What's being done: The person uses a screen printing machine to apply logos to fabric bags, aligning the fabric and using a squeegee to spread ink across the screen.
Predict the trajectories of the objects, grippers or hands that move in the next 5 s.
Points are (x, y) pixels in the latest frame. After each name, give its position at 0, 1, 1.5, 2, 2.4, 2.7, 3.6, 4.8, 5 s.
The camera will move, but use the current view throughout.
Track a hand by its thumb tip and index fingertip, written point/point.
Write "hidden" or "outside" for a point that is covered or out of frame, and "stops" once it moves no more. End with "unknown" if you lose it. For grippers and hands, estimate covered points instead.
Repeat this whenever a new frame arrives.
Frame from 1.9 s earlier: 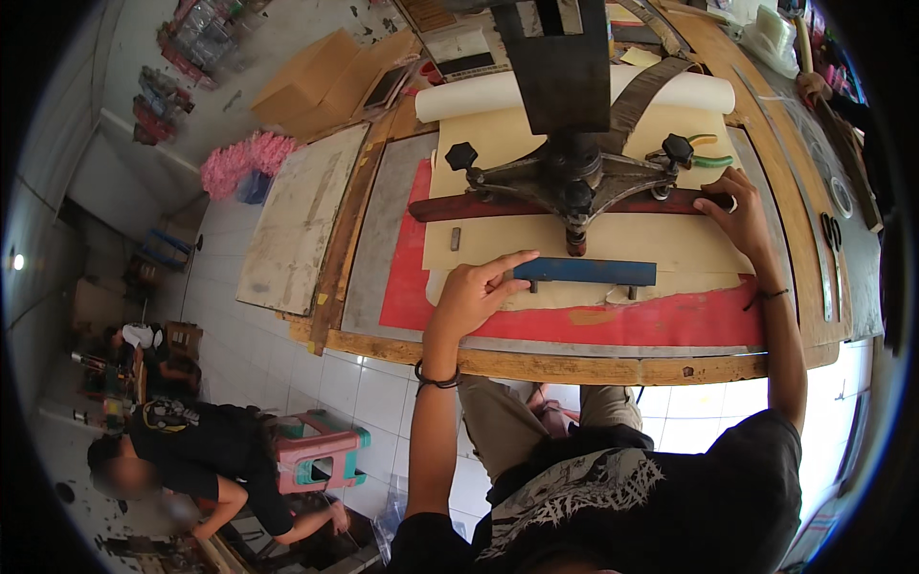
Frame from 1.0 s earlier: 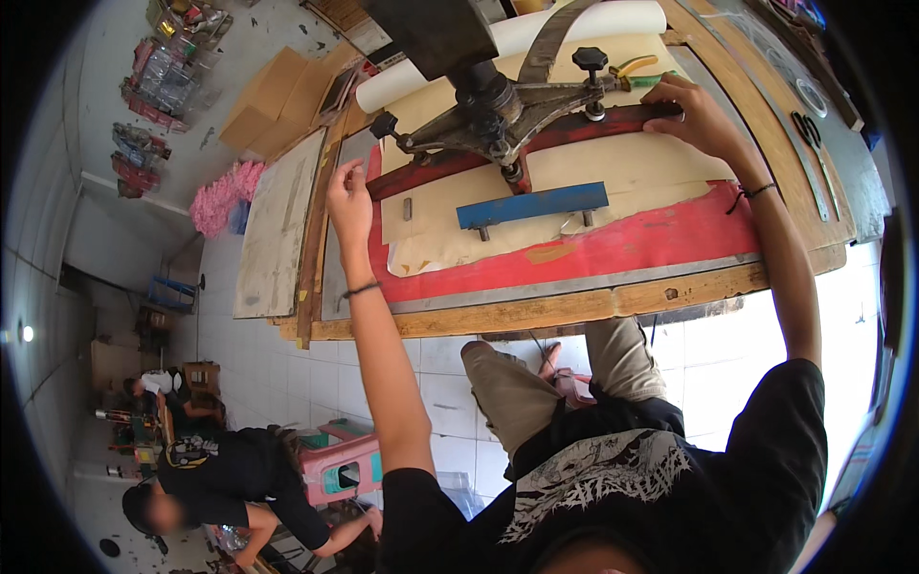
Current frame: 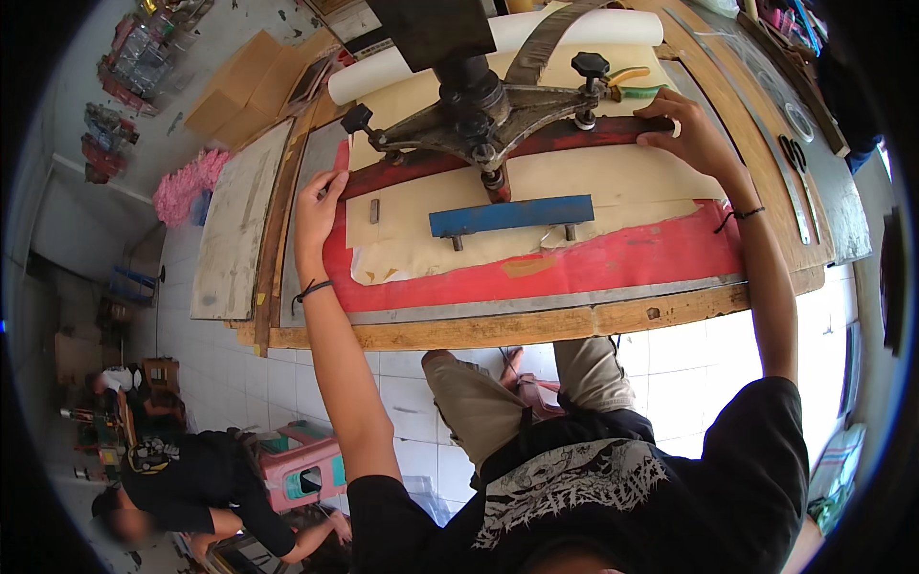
left hand: (345, 175)/(344, 176) (344, 173)/(341, 171) (380, 108)/(363, 105) (372, 117)/(365, 103) (367, 118)/(363, 111) (365, 121)/(364, 106) (359, 109)/(367, 104) (357, 111)/(353, 98) (363, 113)/(359, 101)
right hand: (645, 139)/(643, 115) (643, 132)/(639, 108) (608, 80)/(592, 57) (598, 79)/(596, 55) (591, 77)/(599, 57) (577, 74)/(606, 62) (572, 63)/(618, 65) (580, 68)/(595, 55) (584, 74)/(595, 56)

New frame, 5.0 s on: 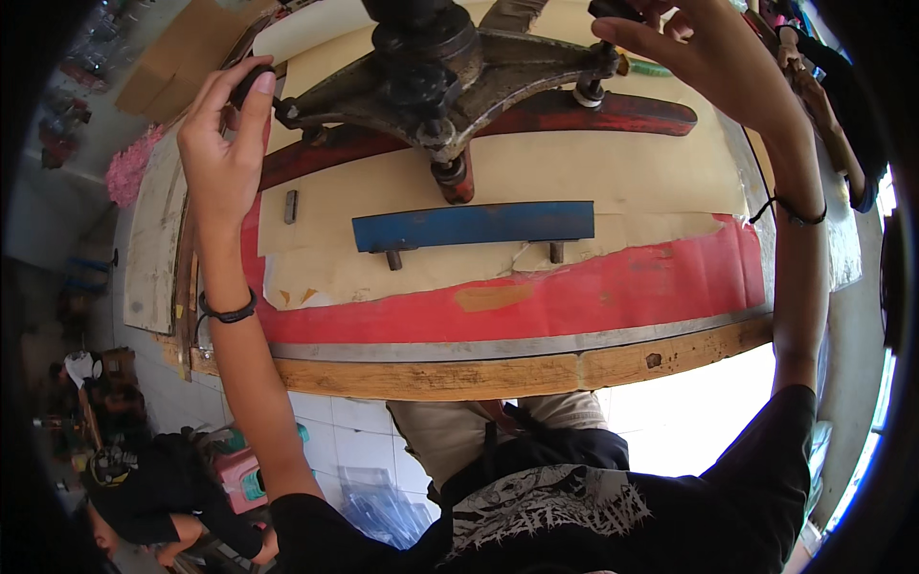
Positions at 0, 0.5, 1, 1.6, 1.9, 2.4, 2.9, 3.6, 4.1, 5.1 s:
blue metal bar with two pegs: (474, 224) (474, 224) (474, 224) (474, 224) (474, 224) (474, 224) (474, 224) (474, 224) (499, 279) (722, 235)
black star screw knob: (253, 83) (245, 77) (249, 79) (254, 81) (257, 79) (250, 84) (250, 82) (199, 48) stops
black star screw knob: (615, 9) hidden hidden (617, 11) (621, 15) (617, 12) (619, 14) outside stops
left hand: (269, 76)/(269, 60) (254, 69)/(256, 42) (228, 62)/(230, 34) (270, 84)/(264, 66) (270, 79)/(265, 61) (266, 84)/(265, 65) (273, 85)/(271, 67) (178, 98)/(200, 82) (116, 156)/(144, 150) (543, 399)/(557, 334)
right hand: (607, 27)/(617, 10) (587, 20)/outside outside (597, 20)/(615, 12) (615, 40)/(614, 3) (615, 32)/(612, 7) (613, 33)/(613, 6) (626, 82)/(622, 11) (606, 302)/(614, 275) (744, 284)/(762, 258)

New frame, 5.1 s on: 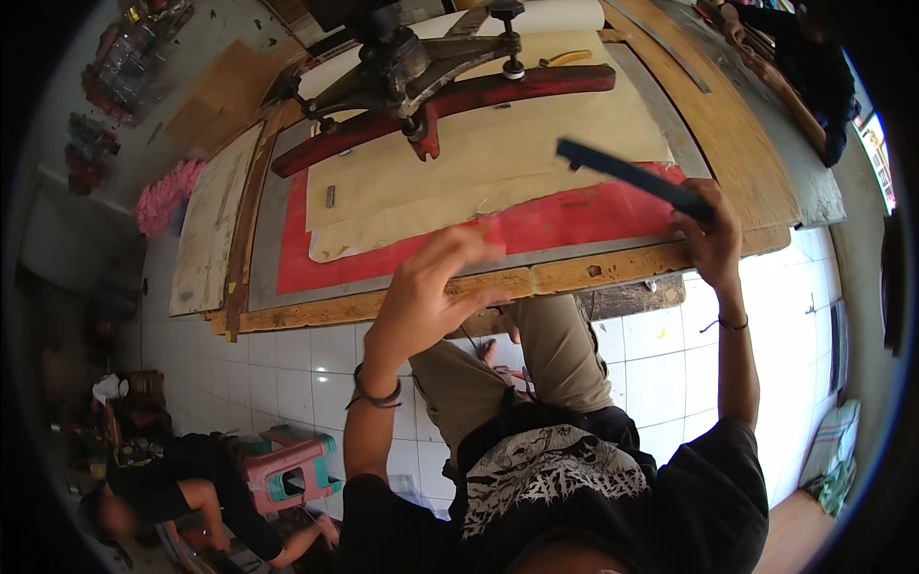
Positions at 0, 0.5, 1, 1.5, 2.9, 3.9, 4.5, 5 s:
blue metal bar with two pegs: (639, 178) (554, 215) (532, 213) (529, 209) (517, 196) (500, 207) (507, 205) (509, 203)
left hand: (503, 297)/(499, 240) (472, 243)/(483, 218) (467, 243)/(467, 229) (476, 232)/(466, 209) (280, 129)/(295, 141) (249, 167)/(240, 160) (292, 169)/(318, 143) (320, 155)/(359, 137)
right hand: (675, 215)/(682, 189) (628, 230)/(633, 220) (597, 227)/(609, 208) (589, 220)/(598, 195) (571, 199)/(552, 176) (557, 207)/(546, 179) (563, 204)/(553, 178) (562, 203)/(555, 180)

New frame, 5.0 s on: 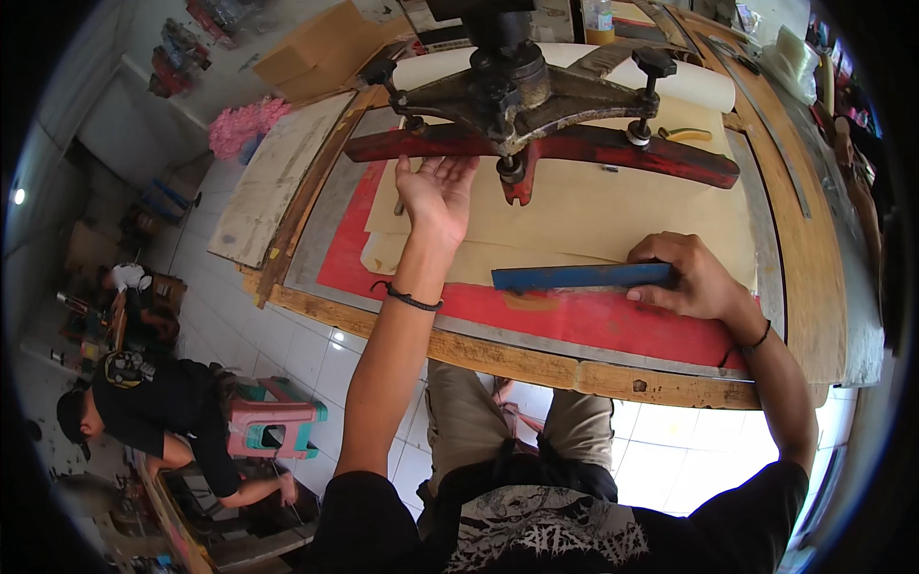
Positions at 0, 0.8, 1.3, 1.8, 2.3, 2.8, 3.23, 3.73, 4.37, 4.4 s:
blue metal bar with two pegs: (583, 276) (586, 200) (573, 186) (583, 156) (570, 160) (565, 154) (570, 153) stops
left hand: (401, 153)/(448, 145) (530, 212)/(531, 193) (528, 198)/(529, 189) (506, 164)/(511, 154) (502, 167)/(509, 153) (497, 153)/(504, 146) (503, 150)/(495, 134) (504, 152)/(515, 141) stops
right hand: (637, 296)/(639, 268) (632, 217)/(635, 209) (630, 194)/(632, 188) (629, 175)/(636, 161) (636, 176)/(635, 174) (637, 171)/(629, 171) (641, 177)/(636, 160) (639, 176)/(627, 164) (632, 178)/(617, 172) (631, 178)/(616, 172)

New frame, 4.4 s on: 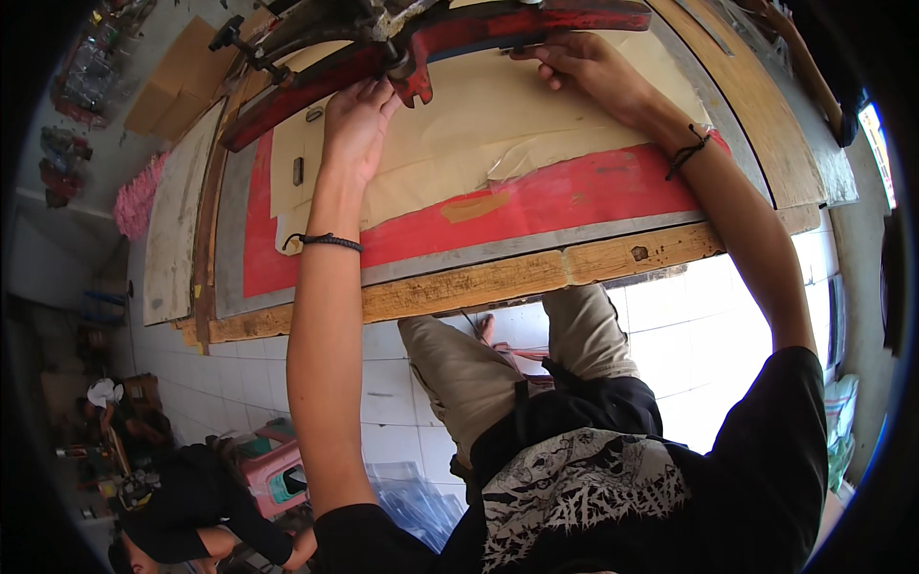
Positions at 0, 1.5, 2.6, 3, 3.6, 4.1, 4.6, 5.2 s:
blue metal bar with two pegs: (467, 50) (465, 60) (455, 66) stops
left hand: (386, 79)/(392, 65) (397, 84)/(403, 67) (389, 95)/(395, 78) (394, 88)/(400, 67) (386, 90)/(388, 66) (382, 103)/(386, 76) (384, 100)/(388, 79) (389, 92)/(399, 75)
right hand: (538, 51)/(519, 54) (612, 33)/(593, 27) (504, 4)/(487, 5) (500, 5)/(478, 7) (501, 6)/(487, 8) (502, 5)/(486, 8) (494, 5)/(483, 6) (514, 3)/(487, 7)

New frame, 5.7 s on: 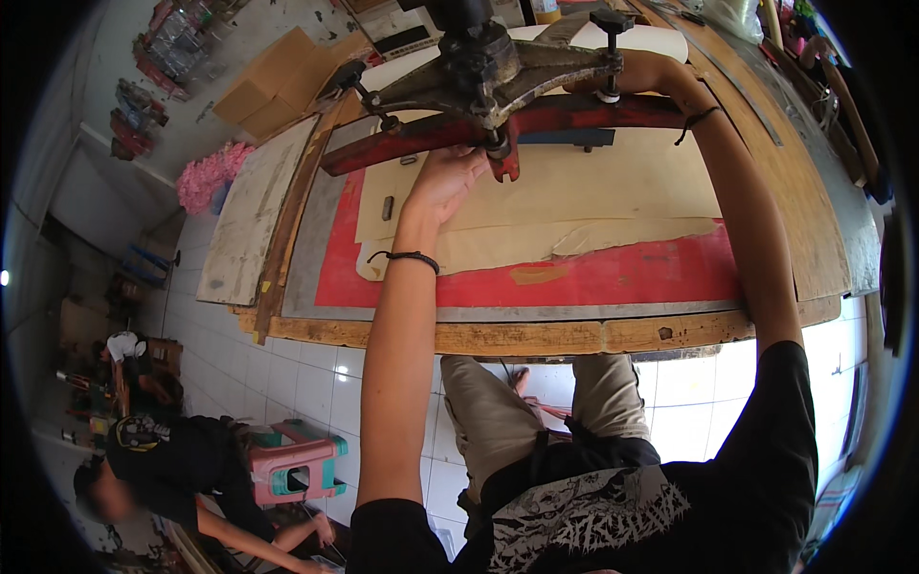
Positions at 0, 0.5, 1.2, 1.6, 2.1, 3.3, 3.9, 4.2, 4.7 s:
left hand: (478, 152)/(488, 141) (484, 153)/(494, 141) (484, 151)/(494, 138) (486, 151)/(495, 138) (478, 150)/(484, 142) (473, 165)/(481, 138) (491, 148)/(497, 135) (497, 146)/(499, 134) (483, 146)/(486, 142)
right hand: (583, 88)/(574, 83) (593, 91)/(581, 90) (606, 94)/(583, 89) (600, 91)/(583, 91) (639, 53)/(633, 56) (606, 152)/(614, 159) (613, 155)/(601, 151) (607, 157)/(592, 134) (612, 157)/(593, 136)

